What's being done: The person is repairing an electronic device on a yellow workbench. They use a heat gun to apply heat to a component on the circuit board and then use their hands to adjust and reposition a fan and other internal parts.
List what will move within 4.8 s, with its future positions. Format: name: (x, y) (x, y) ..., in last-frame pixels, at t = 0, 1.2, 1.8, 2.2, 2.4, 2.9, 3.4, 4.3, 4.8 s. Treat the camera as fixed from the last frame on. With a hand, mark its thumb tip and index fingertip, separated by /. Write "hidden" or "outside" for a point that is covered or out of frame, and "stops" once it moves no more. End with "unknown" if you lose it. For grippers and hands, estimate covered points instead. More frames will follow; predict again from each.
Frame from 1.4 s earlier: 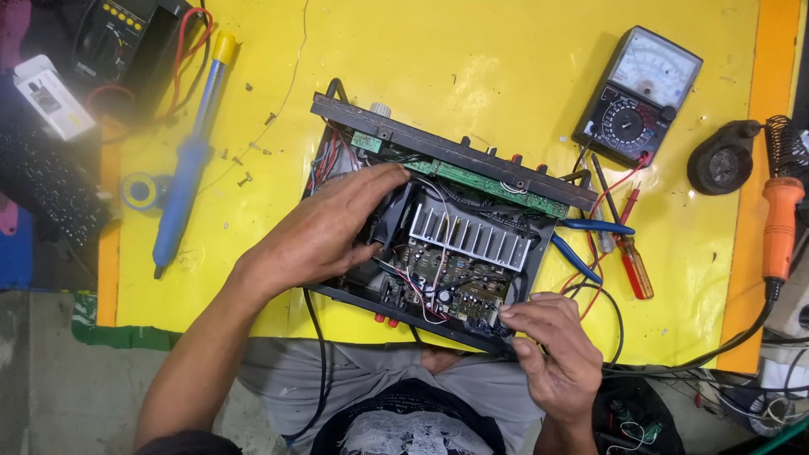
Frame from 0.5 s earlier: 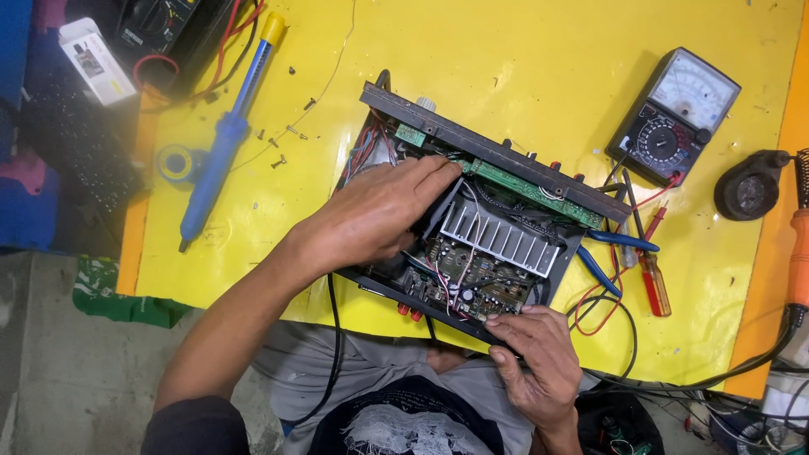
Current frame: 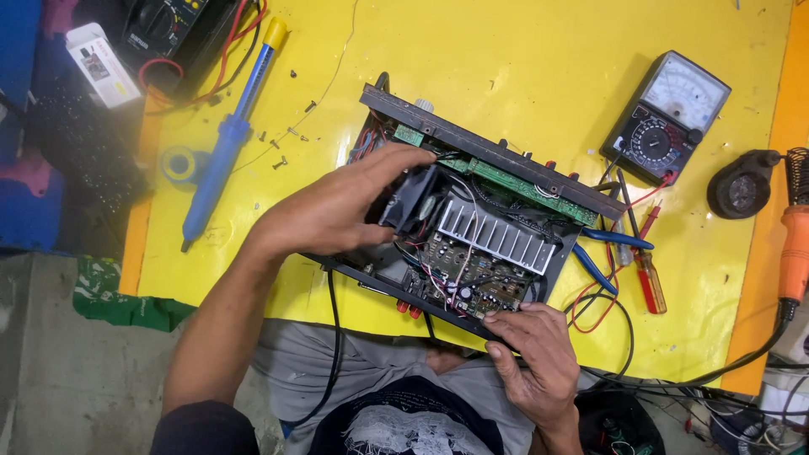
small black cooling fan: (410, 198) (415, 205) (434, 208) (439, 213) (448, 213) (444, 208) (434, 210) (437, 237) (418, 232)
left hand: (389, 235)/(433, 162) (400, 245)/(432, 166) (407, 242)/(449, 166) (405, 235)/(453, 169) (413, 221)/(457, 171) (413, 238)/(460, 156) (418, 244)/(455, 159) (405, 280)/(419, 191) (405, 254)/(413, 198)
right hand: (489, 344)/(489, 328) (485, 355)/(488, 332) (482, 356)/(484, 330) (482, 355)/(483, 330) (482, 354)/(483, 327) (481, 348)/(484, 328) (479, 350)/(483, 328) (468, 240)/(455, 223) (537, 357)/(560, 318)

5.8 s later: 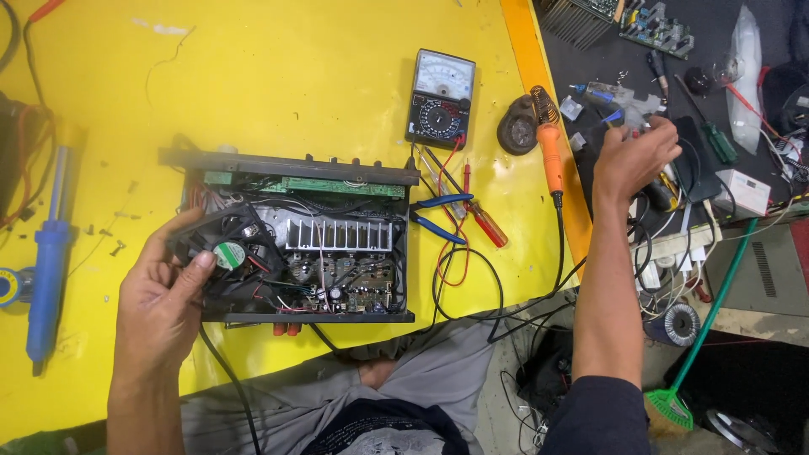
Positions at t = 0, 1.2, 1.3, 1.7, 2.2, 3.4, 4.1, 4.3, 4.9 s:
gray and blue hot glue gun: (627, 110) (501, 202) (447, 216) (352, 226) (348, 229) (345, 239) (348, 234) (356, 236) (346, 240)
left hand: (210, 258)/(202, 213) (200, 246)/(200, 210) (199, 244)/(204, 210) (195, 244)/(210, 206) (196, 244)/(215, 206) (196, 249)/(216, 209) (200, 248)/(221, 209) stops
right hand: (628, 133)/(648, 126) (476, 281)/(481, 228) (427, 278)/(423, 226) (356, 251)/(338, 233) (350, 260)/(340, 264) (339, 262)/(336, 257) (352, 261)/(344, 257) (371, 268)/(373, 274) (348, 274)/(341, 250)

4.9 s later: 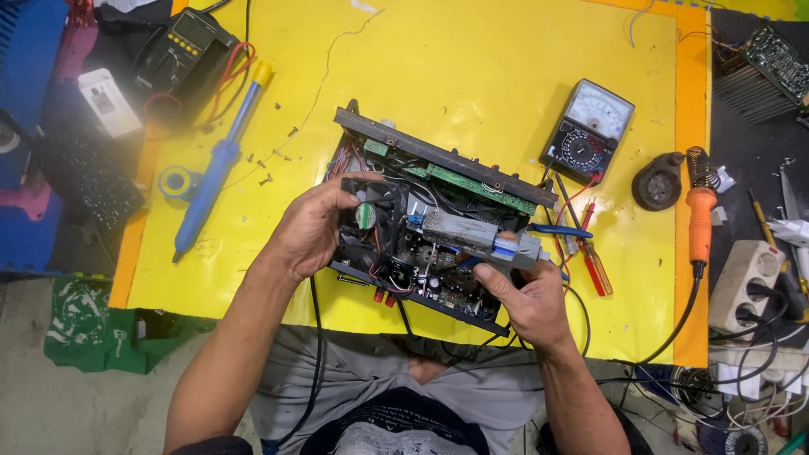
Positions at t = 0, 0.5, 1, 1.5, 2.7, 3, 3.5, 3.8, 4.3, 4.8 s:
right hand: (477, 270)/(478, 246) (474, 266)/(474, 262) (481, 271)/(481, 243) (480, 269)/(477, 245) (474, 255)/(472, 268) (474, 255)/(483, 281) (486, 276)/(484, 248) (484, 280)/(484, 248) stops

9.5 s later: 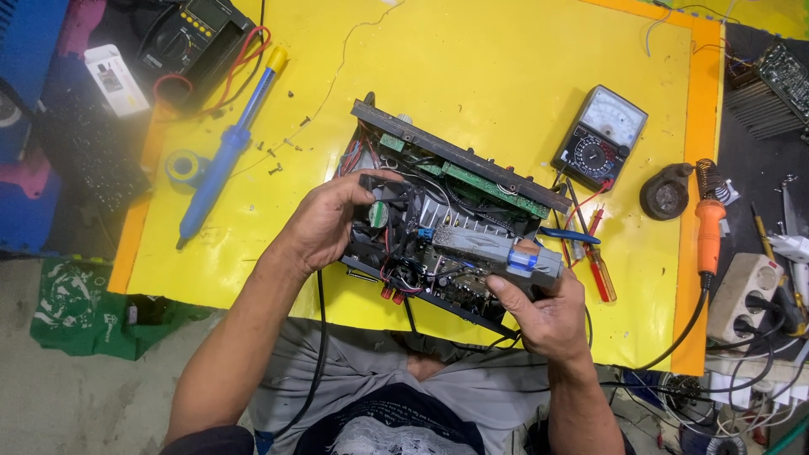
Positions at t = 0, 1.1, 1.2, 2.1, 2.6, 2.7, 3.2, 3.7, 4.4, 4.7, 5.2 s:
small black cooling fan: (387, 215) (386, 215) (386, 215) (386, 214) (379, 190) (384, 190) (402, 198) (411, 196) (423, 199) (427, 200) (430, 201)
gray and blue hot glue gun: (496, 249) (505, 244) (503, 243) (499, 237) (516, 249) (532, 248) (556, 246) (563, 247) (572, 258) (575, 260) (571, 265)
left hand: (365, 201)/(394, 176) (366, 202)/(394, 177) (365, 203)/(394, 178) (361, 198)/(388, 173) (368, 180)/(370, 148) (381, 184)/(370, 144) (410, 207)/(397, 162) (417, 204)/(403, 161) (423, 209)/(415, 177) (422, 213)/(419, 181) (397, 199)/(422, 183)
right hand: (501, 281)/(501, 259) (501, 273)/(504, 252) (501, 276)/(503, 253) (493, 265)/(495, 245) (507, 277)/(506, 253) (521, 274)/(523, 249) (545, 271)/(539, 252) (553, 274)/(548, 252) (560, 284)/(556, 256) (562, 289)/(558, 259) (563, 295)/(559, 259)

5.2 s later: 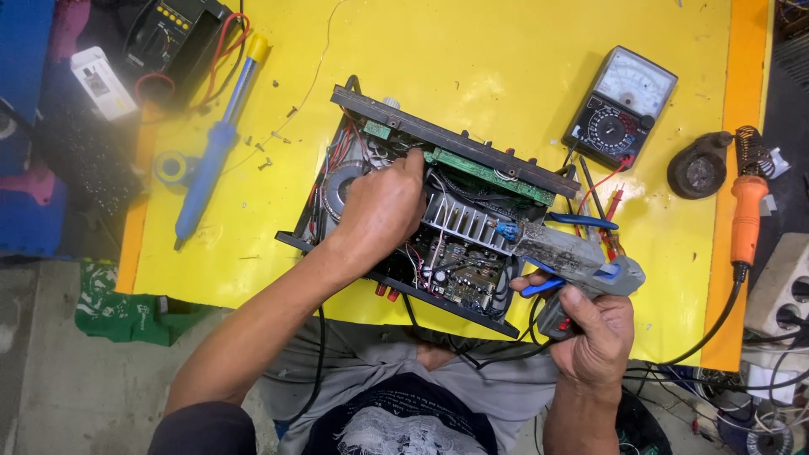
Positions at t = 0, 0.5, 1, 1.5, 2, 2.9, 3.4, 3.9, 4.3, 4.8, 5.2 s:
small black cooling fan: (425, 190) (424, 187) (422, 187) (403, 190) (398, 189) (399, 186) (399, 188) (391, 196) (389, 204) stops
gray and blue hot glue gun: (575, 259) (574, 265) (569, 259) (620, 258) outside (805, 184) (792, 200) (792, 200) hidden hidden hidden
left hand: (388, 190)/(416, 170) (397, 187)/(412, 179) (434, 198)/(415, 171) (404, 203)/(392, 167) (405, 208)/(390, 168) (407, 208)/(391, 165) (407, 210)/(391, 163) (406, 211)/(392, 166) (355, 233)/(357, 211) (360, 244)/(359, 241) (359, 244)/(357, 245)
right hand: (567, 292)/(565, 251) (567, 297)/(569, 254) (564, 291)/(565, 250) (623, 286)/(602, 265) outside outside outside (416, 191)/(399, 162) (416, 194)/(390, 180) (407, 188)/(397, 184) (408, 183)/(403, 184)

